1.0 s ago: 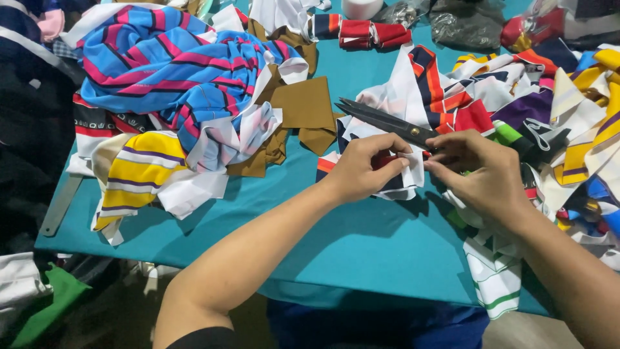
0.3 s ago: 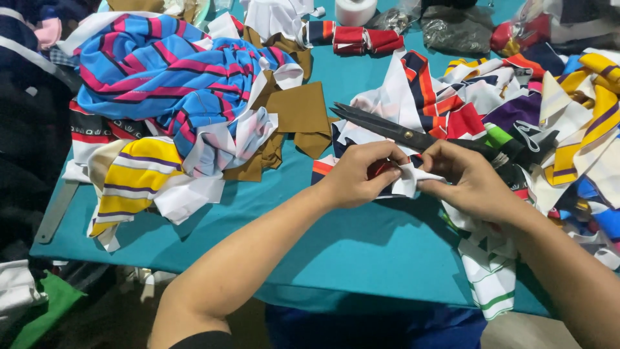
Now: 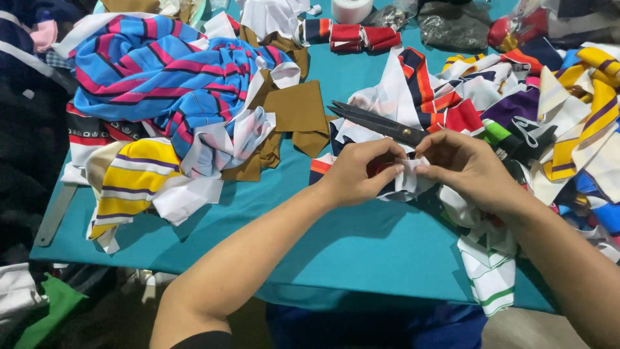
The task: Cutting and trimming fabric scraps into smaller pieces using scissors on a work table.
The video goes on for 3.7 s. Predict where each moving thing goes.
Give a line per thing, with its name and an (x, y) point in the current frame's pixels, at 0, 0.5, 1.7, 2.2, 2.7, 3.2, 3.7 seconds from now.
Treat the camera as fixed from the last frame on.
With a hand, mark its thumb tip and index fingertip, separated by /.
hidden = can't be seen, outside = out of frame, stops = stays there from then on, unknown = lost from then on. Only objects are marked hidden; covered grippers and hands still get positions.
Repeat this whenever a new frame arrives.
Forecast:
navy, orange and white striped fabric scrap: (399, 171) (398, 162) (379, 161) (357, 160) (367, 160) (373, 159) (379, 162)
left hand: (401, 168)/(405, 162) (395, 150)/(397, 144) (410, 175)/(413, 167) (417, 204)/(418, 202) (421, 201)/(423, 197) (421, 197)/(421, 195) (408, 163)/(413, 156)
right hand: (419, 173)/(415, 154) (417, 159)/(427, 138) (420, 163)/(437, 117) (365, 243)/(360, 178) (452, 232)/(427, 197) (425, 187)/(448, 200) (449, 148)/(447, 112)

